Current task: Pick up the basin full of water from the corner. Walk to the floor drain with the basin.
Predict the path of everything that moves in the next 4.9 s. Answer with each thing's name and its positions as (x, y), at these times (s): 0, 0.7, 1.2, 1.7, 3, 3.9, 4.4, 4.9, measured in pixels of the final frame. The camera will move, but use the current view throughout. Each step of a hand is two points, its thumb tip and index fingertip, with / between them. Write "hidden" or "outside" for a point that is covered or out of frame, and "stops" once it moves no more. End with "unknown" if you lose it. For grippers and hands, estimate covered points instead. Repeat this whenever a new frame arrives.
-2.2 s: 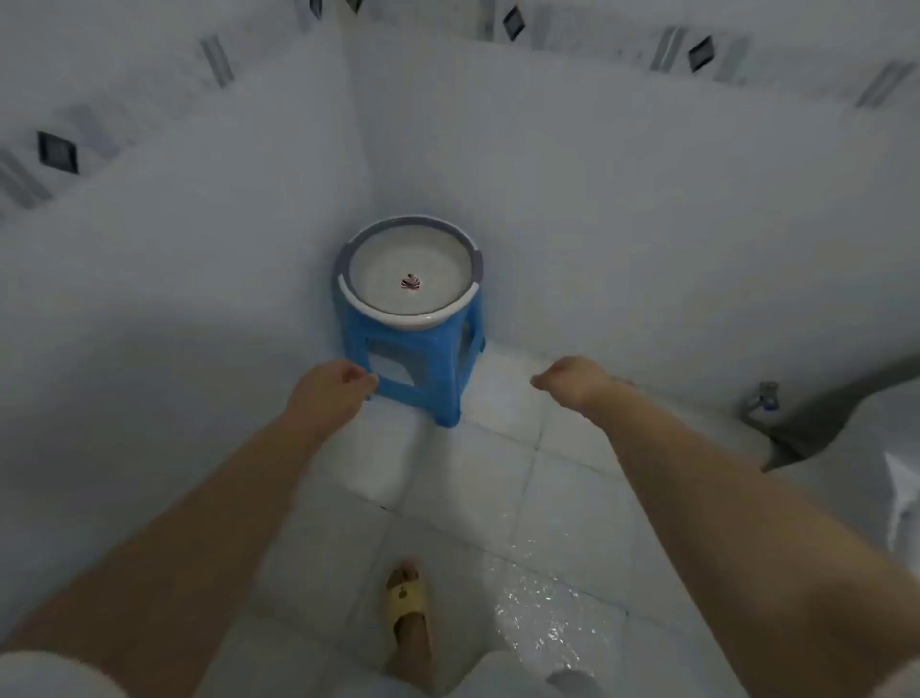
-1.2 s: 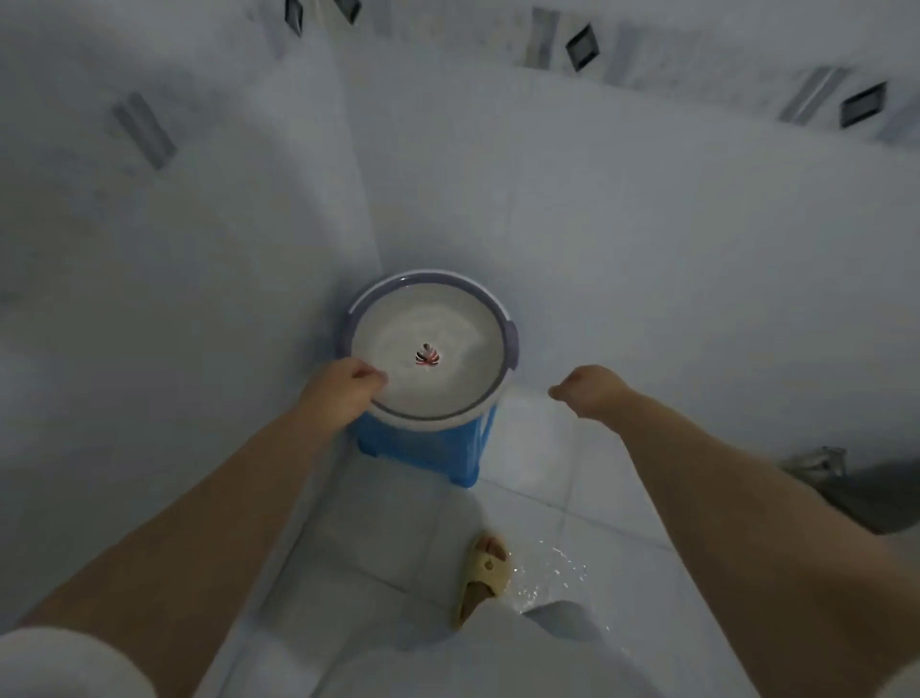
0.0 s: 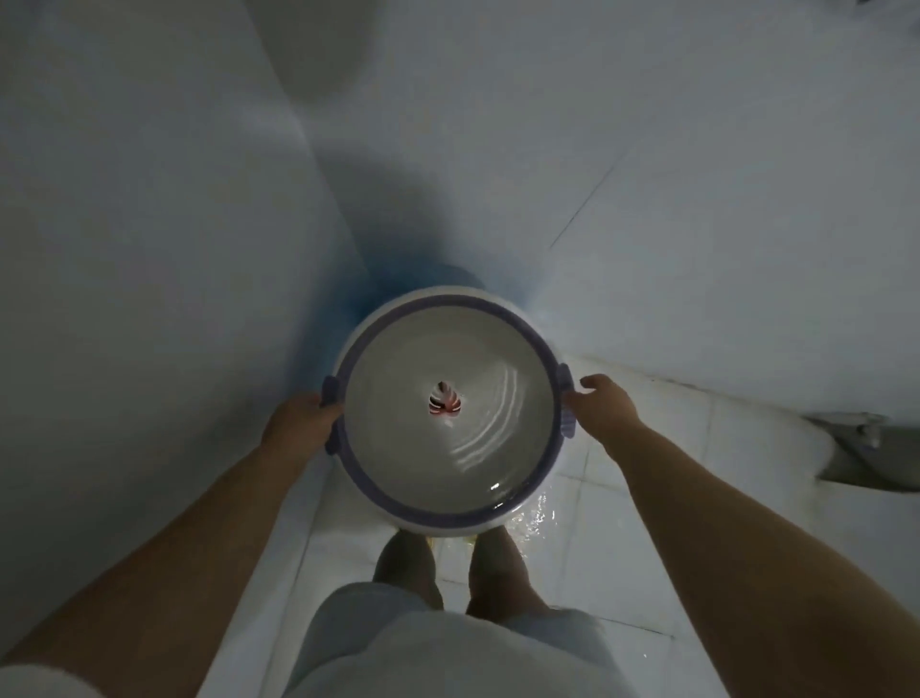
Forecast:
white basin with purple rim: (450, 410) (447, 411) (479, 443) (562, 473) outside outside outside outside
left hand: (339, 404)/(337, 427) (316, 373)/(327, 401) (355, 386)/(369, 421) (497, 334)/(476, 378) outside outside outside outside
right hand: (566, 381)/(580, 379) (551, 361)/(553, 382) (581, 409)/(585, 420) (695, 521)/(691, 518) outside outside outside outside

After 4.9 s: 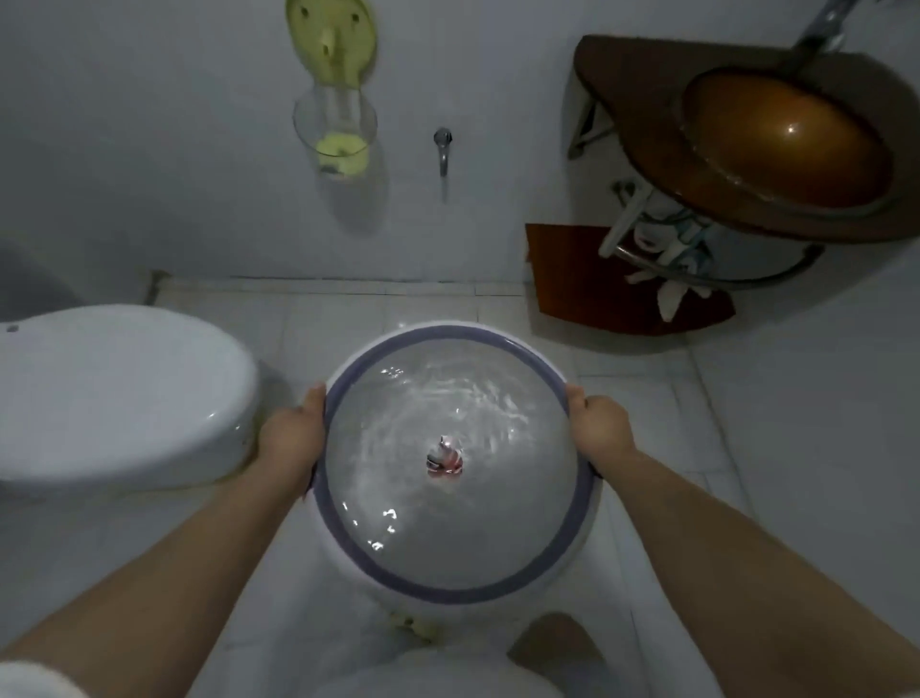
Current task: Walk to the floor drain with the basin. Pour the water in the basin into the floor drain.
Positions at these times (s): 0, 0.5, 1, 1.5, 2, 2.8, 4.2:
white basin with purple rim: (453, 466) (489, 366) (497, 329) (466, 325) (446, 344) (436, 369) (427, 355)
left hand: (315, 380)/(329, 420) (360, 312)/(362, 351) (374, 314)/(385, 350) (355, 325)/(379, 353) (372, 362)/(385, 382) (374, 385)/(392, 397) (372, 374)/(388, 383)
right hand: (574, 381)/(572, 423) (570, 277)/(568, 311) (540, 233)/(548, 265) (488, 241)/(499, 268) (458, 275)/(472, 291) (441, 313)/(455, 328) (437, 299)/(447, 314)

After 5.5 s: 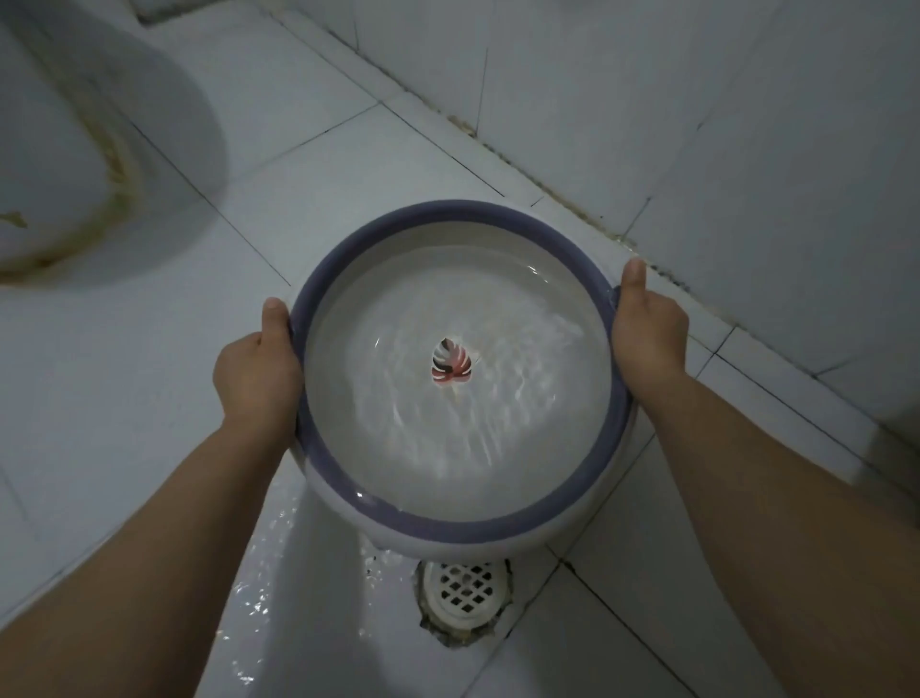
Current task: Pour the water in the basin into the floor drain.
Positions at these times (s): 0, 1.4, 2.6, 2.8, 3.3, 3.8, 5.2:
left hand: (265, 309)/(290, 348) (258, 305)/(294, 355) (252, 307)/(293, 366) (254, 311)/(293, 370) (254, 314)/(297, 371) (250, 318)/(293, 372) (243, 330)/(287, 385)
right hand: (637, 259)/(605, 319) (642, 273)/(621, 331) (636, 277)/(633, 343) (638, 279)/(631, 344) (640, 282)/(631, 343) (641, 284)/(633, 346) (650, 288)/(639, 349)

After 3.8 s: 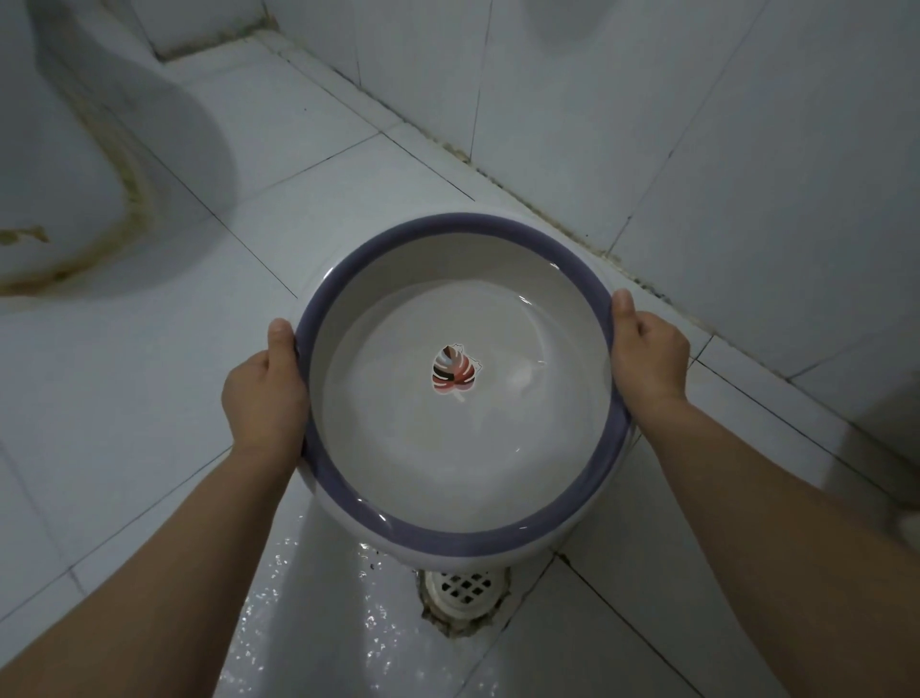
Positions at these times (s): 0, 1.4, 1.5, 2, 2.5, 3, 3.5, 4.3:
left hand: (268, 319)/(302, 372) (260, 330)/(299, 383) (261, 331)/(299, 383) (260, 331)/(297, 387) (259, 334)/(293, 392) (257, 334)/(293, 391) (254, 337)/(294, 394) (252, 343)/(293, 400)

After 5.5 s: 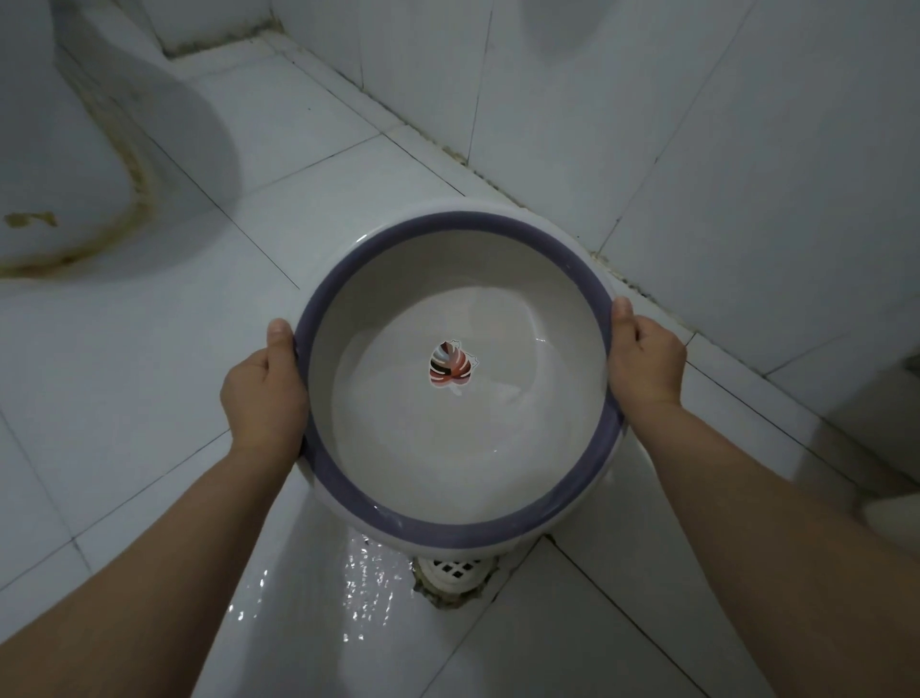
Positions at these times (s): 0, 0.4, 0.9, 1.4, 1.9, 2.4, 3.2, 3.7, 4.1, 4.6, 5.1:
right hand: (623, 298)/(616, 351) (623, 293)/(618, 350) (620, 288)/(609, 337) (622, 289)/(613, 341) (629, 299)/(626, 351) (635, 307)/(623, 358) (642, 318)/(624, 364) (646, 328)/(628, 375) (648, 331)/(625, 369) (649, 336)/(625, 374) (651, 342)/(627, 383)

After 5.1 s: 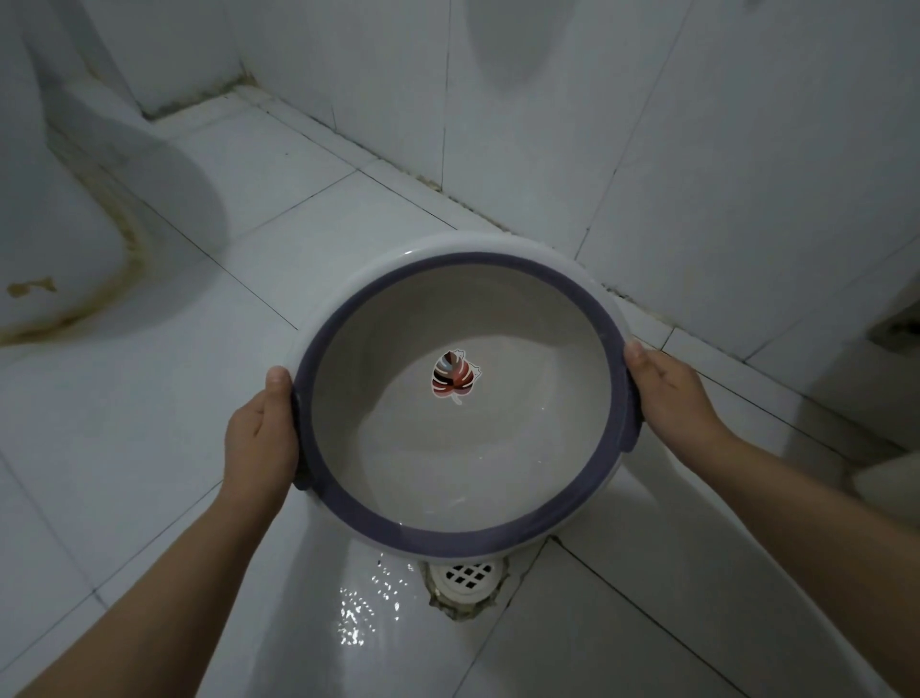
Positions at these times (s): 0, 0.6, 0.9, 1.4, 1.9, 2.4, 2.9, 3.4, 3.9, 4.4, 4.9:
white basin with purple rim: (463, 400) (464, 403) (466, 406) (467, 410) (466, 415) (465, 424) (467, 430) (472, 429) (485, 435) (483, 442) (480, 412)
left hand: (269, 366)/(292, 426) (268, 370)/(296, 428) (269, 373)/(295, 432) (268, 379)/(292, 440) (267, 385)/(288, 445) (259, 395)/(281, 451) (304, 463)/(283, 461) (304, 472)/(307, 455) (307, 506)/(306, 492) (304, 509)/(306, 484) (303, 456)/(306, 435)
right hand: (626, 341)/(610, 383) (632, 349)/(615, 390) (639, 355)/(616, 388) (644, 364)/(623, 402) (612, 396)/(627, 410) (621, 440)/(643, 441) (621, 462)/(630, 446) (633, 475)/(652, 471) (656, 496)/(666, 483) (663, 500)/(683, 497) (650, 450)/(684, 463)

